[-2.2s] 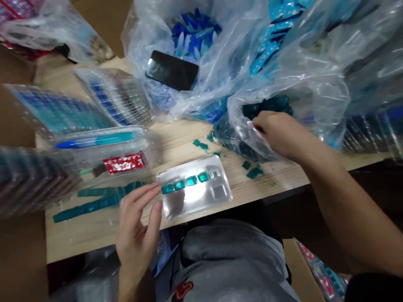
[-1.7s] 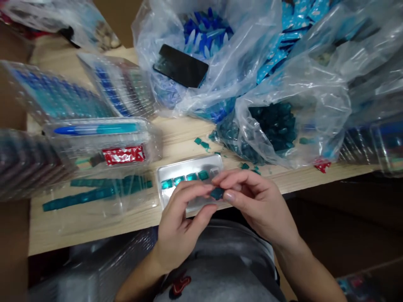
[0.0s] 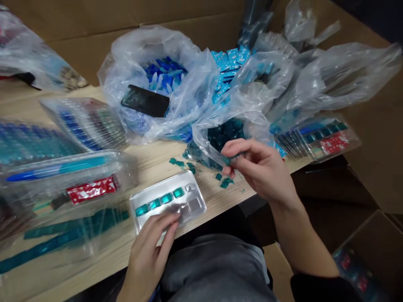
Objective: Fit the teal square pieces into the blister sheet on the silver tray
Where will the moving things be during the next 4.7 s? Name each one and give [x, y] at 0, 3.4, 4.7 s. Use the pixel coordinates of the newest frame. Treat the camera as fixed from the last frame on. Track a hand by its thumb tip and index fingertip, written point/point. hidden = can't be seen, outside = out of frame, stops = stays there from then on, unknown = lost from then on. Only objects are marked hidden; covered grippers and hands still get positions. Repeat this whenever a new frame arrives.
handful of teal square pieces: hidden [239, 138] [163, 213]
right hand: [226, 158]/[224, 153] [230, 142]/[231, 138] [140, 226]/[149, 218]

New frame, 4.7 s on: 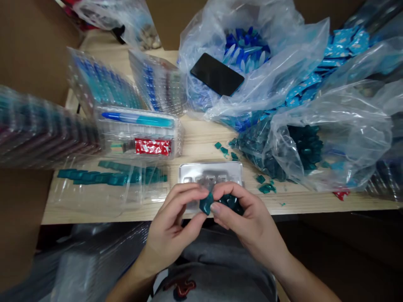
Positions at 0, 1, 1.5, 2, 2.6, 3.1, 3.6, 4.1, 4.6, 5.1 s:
handful of teal square pieces: [229, 203] [230, 194] [228, 202] [231, 205] [231, 192] [245, 207] [246, 210] [241, 213] [243, 216] [240, 207]
teal square piece: [206, 204] [188, 179] stops
teal square piece: hidden [217, 193] [207, 204] [199, 192] [201, 176] [202, 179] stops
teal square piece: hidden hidden hidden hidden hidden [224, 196] [223, 204] [217, 203] [218, 206] [220, 207]
left hand: [202, 209]/[208, 195] [190, 187]/[191, 175] [202, 202]/[211, 195] [194, 201]/[201, 189] [204, 191]/[211, 178] [218, 204]/[225, 192] [217, 210]/[225, 192] [211, 205]/[218, 197] [213, 203]/[222, 197] [211, 206]/[221, 199]
right hand: [206, 206]/[212, 201] [217, 194]/[217, 187] [209, 201]/[210, 196] [217, 203]/[216, 201] [226, 198]/[221, 175] [223, 204]/[219, 179] [224, 209]/[217, 210] [220, 212]/[212, 213] [225, 208]/[221, 213] [224, 202]/[224, 207]

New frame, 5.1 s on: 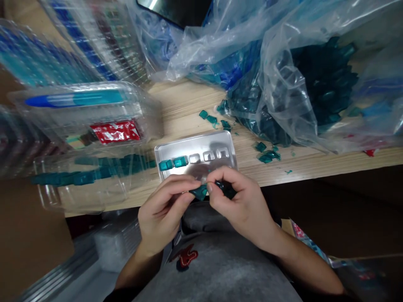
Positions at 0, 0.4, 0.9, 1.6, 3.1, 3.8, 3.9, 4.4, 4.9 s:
handful of teal square pieces: [226, 189] [259, 181] [251, 179] hidden hidden hidden hidden hidden hidden
teal square piece: [200, 192] [195, 159] stops
teal square piece: hidden [241, 170] [224, 172] [211, 185] [211, 158] stops
teal square piece: hidden hidden hidden hidden [263, 168] [256, 162] [247, 164] [223, 188] [213, 211]
left hand: [189, 192]/[197, 184] [189, 167]/[196, 153] [195, 168]/[204, 150] [209, 189]/[217, 169] [206, 164]/[212, 157] [195, 195]/[204, 188] [199, 196]/[206, 186] [206, 188]/[219, 182] [198, 203]/[208, 202]
right hand: [205, 185]/[205, 192] [233, 175]/[225, 152] [222, 174]/[221, 165] [216, 179]/[193, 180] [260, 167]/[262, 162] [252, 165]/[254, 155] [244, 170]/[245, 156] [225, 190]/[209, 180] [215, 220]/[210, 206]

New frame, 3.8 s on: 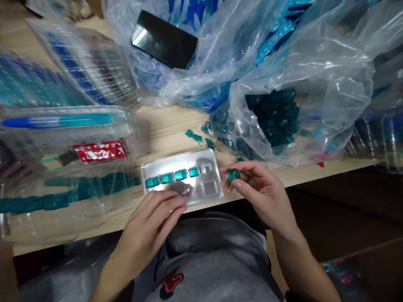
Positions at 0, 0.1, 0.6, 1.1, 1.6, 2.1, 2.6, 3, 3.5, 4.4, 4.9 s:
teal square piece: [232, 175] [225, 178] [205, 200] [197, 223] [208, 172] [207, 168] stops
left hand: [180, 210]/[189, 202] [184, 211]/[190, 199] [190, 202]/[201, 195] [182, 217]/[192, 214] [174, 207]/[182, 206] [173, 209]/[183, 206] [174, 209]/[184, 204] [172, 207]/[184, 207] [200, 183]/[205, 169] [193, 209]/[193, 212] [190, 201]/[188, 210]
right hand: [228, 178]/[230, 170] [222, 183]/[223, 171] [206, 202]/[191, 193] [198, 231]/[192, 217] [211, 174]/[196, 166] [214, 173]/[195, 167] [212, 171]/[195, 170] [204, 176]/[195, 164] [229, 188]/[221, 177] [217, 199]/[216, 171] [217, 200]/[214, 173]

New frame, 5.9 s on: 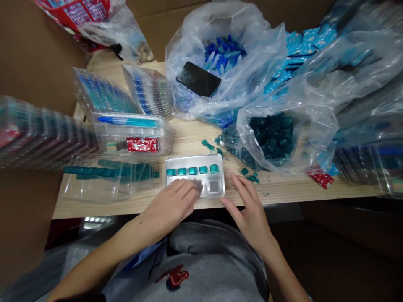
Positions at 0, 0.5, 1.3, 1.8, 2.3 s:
clear blister sheet: [195, 176] [187, 185] [140, 202] [110, 173] [98, 168]
teal square piece: [171, 172] [157, 162] [109, 176] hidden hidden
teal square piece: [182, 171] [172, 166] [116, 184] hidden hidden
teal square piece: [193, 170] [187, 170] [135, 190] hidden hidden
teal square piece: [203, 169] [204, 172] [150, 197] hidden hidden
teal square piece: [214, 169] [221, 177] [169, 205] hidden hidden
right hand: [225, 198]/[228, 171] [221, 173]/[213, 154] [155, 219]/[156, 162] unknown

